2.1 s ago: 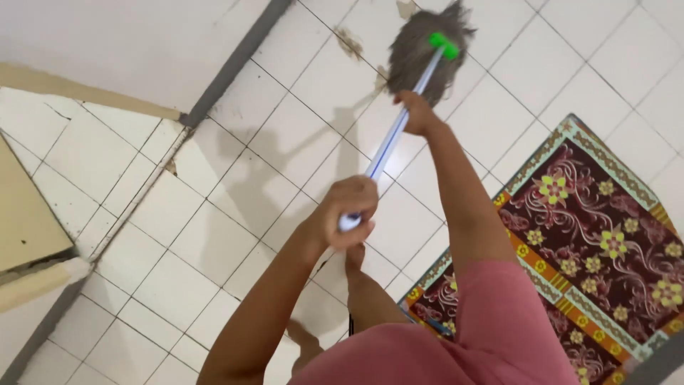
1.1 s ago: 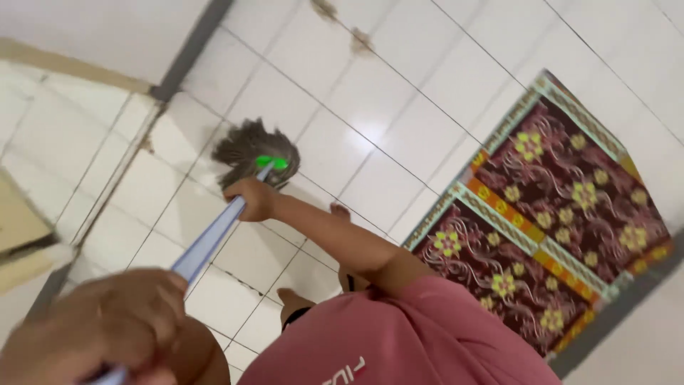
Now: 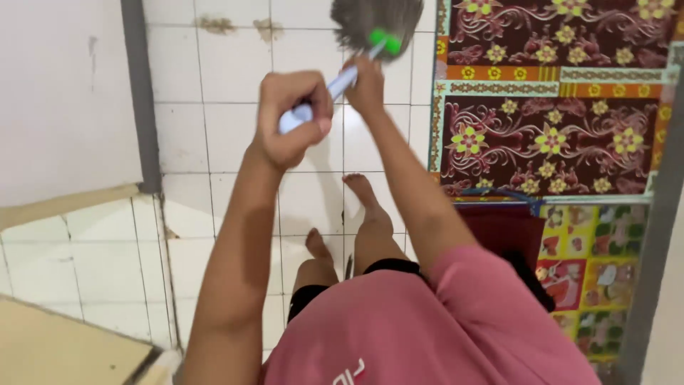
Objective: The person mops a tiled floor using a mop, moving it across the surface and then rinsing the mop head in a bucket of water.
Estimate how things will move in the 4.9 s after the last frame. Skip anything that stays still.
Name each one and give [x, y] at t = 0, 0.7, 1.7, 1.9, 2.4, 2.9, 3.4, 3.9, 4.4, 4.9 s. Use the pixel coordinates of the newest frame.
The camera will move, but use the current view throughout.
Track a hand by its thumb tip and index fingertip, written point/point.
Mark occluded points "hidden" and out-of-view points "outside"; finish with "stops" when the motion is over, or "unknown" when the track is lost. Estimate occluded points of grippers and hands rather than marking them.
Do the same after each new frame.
string mop with pale blue handle: [379, 46] [408, 312] [393, 351] [363, 349] outside outside outside outside outside outside
left hand: [319, 125]/[308, 118] [337, 339]/[325, 325] outside outside outside outside outside outside outside outside
right hand: [344, 77]/[347, 69] [357, 250]/[361, 254] [354, 300]/[359, 302] [326, 299]/[332, 304] outside outside [352, 362]/[357, 369] outside outside outside

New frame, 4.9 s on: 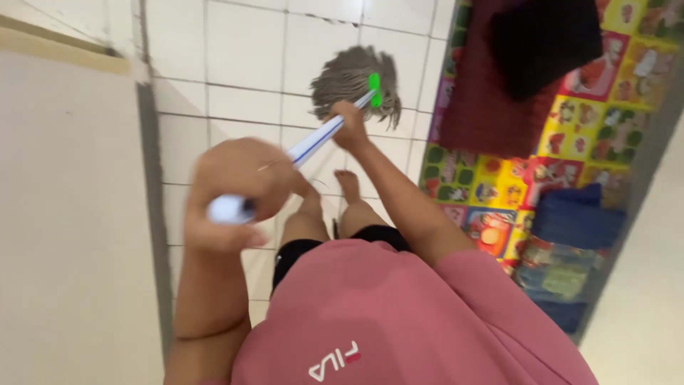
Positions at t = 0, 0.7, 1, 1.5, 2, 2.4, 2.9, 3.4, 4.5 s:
string mop with pale blue handle: [370, 95] [296, 177] [132, 222] [78, 293] outside [39, 260] [71, 171] outside [225, 319]
left hand: [254, 243]/[244, 214] [190, 368]/[192, 344] outside outside outside outside [140, 348]/[143, 345] outside outside
right hand: [324, 120]/[332, 122] [294, 179]/[304, 177] [190, 197]/[200, 197] [179, 270]/[175, 264] [182, 354]/[179, 349] [173, 234]/[174, 229] [193, 166]/[185, 166] [252, 380]/outside [269, 251]/[268, 250]

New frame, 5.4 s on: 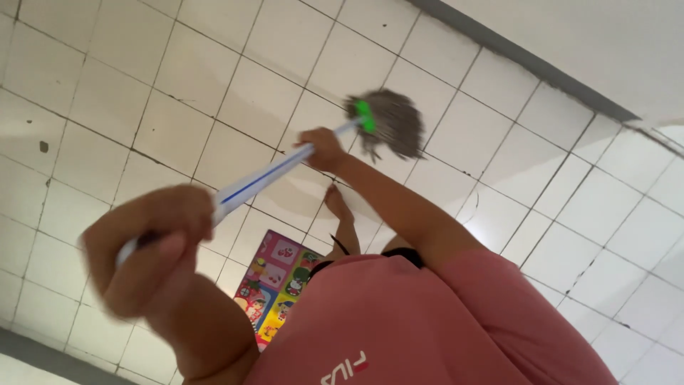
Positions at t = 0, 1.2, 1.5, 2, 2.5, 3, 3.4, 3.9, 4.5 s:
string mop with pale blue handle: [359, 121] [433, 67] outside outside outside outside outside outside [281, 57]
left hand: [172, 247]/[175, 231] [280, 83]/[285, 81] outside outside outside outside outside outside outside
right hand: [298, 149]/[307, 149] [382, 103]/[389, 101] [264, 64]/[270, 60] outside [360, 13]/[367, 6] outside outside [284, 15]/[290, 11] [272, 72]/[280, 61]

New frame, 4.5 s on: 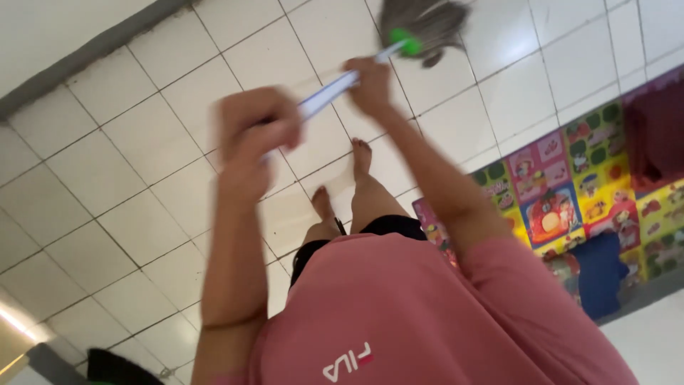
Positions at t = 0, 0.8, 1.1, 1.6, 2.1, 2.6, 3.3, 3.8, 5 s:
string mop with pale blue handle: [400, 46] [444, 97] [621, 18] outside outside outside outside outside outside
left hand: [279, 131]/[286, 134] [550, 275]/[491, 245] [661, 173]/[649, 151] [651, 68]/[623, 62] outside outside outside outside outside
right hand: [345, 87]/[346, 71] [355, 145]/[357, 140] [494, 83]/[500, 84] [519, 45]/[528, 34] [399, 61]/[402, 54] outside outside outside outside

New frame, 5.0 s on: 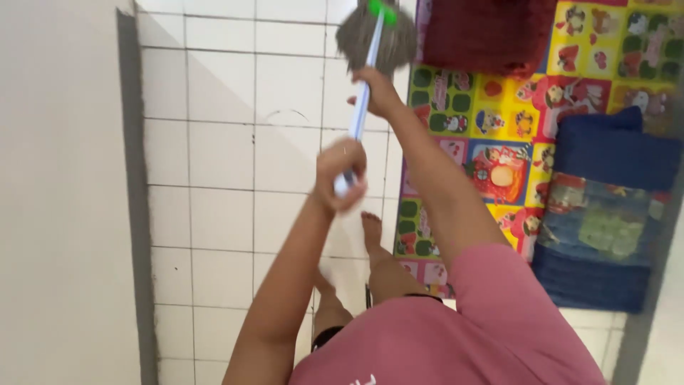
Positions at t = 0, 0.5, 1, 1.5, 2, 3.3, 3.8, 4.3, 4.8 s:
string mop with pale blue handle: [381, 18] [369, 152] outside [355, 366] [471, 231] [652, 309] [603, 309] [511, 191] [489, 338]
left hand: [365, 187]/[356, 179] [336, 321]/[330, 306] outside outside outside outside outside [537, 370]/[520, 353] outside
right hand: [352, 98]/[357, 80] [346, 181]/[350, 176] [306, 373]/[317, 372] [340, 306]/[344, 311] [405, 211]/[411, 214] [517, 265]/[522, 269] [472, 271]/[479, 274] [443, 176]/[448, 171] [429, 287]/[435, 290]

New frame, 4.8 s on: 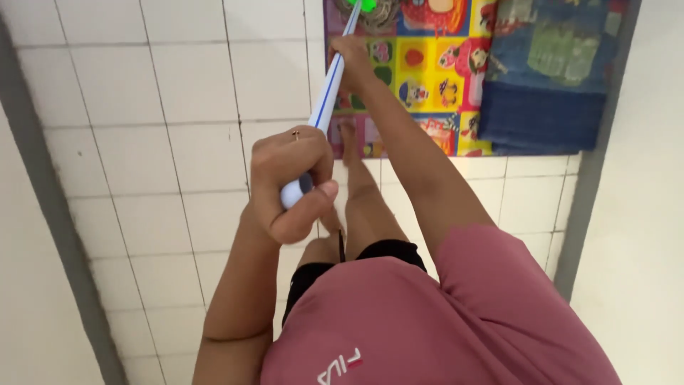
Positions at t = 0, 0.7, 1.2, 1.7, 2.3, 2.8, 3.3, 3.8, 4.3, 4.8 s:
string mop with pale blue handle: [358, 7] [417, 203] [538, 198] [423, 230] [163, 303] [167, 192] outside [73, 5] [69, 287] [93, 213]
left hand: [326, 192]/[309, 184] outside [523, 337]/[515, 312] outside outside outside [33, 201]/[27, 208] [52, 241]/[62, 251] outside outside
right hand: [330, 63]/[335, 61] [359, 192]/[368, 193] [454, 177]/[463, 182] [364, 213]/[371, 213] [203, 277]/[208, 271] [213, 214]/[217, 211] [222, 64]/[226, 61] [184, 92]/[175, 83] [180, 280]/[178, 277] [196, 196]/[194, 195]

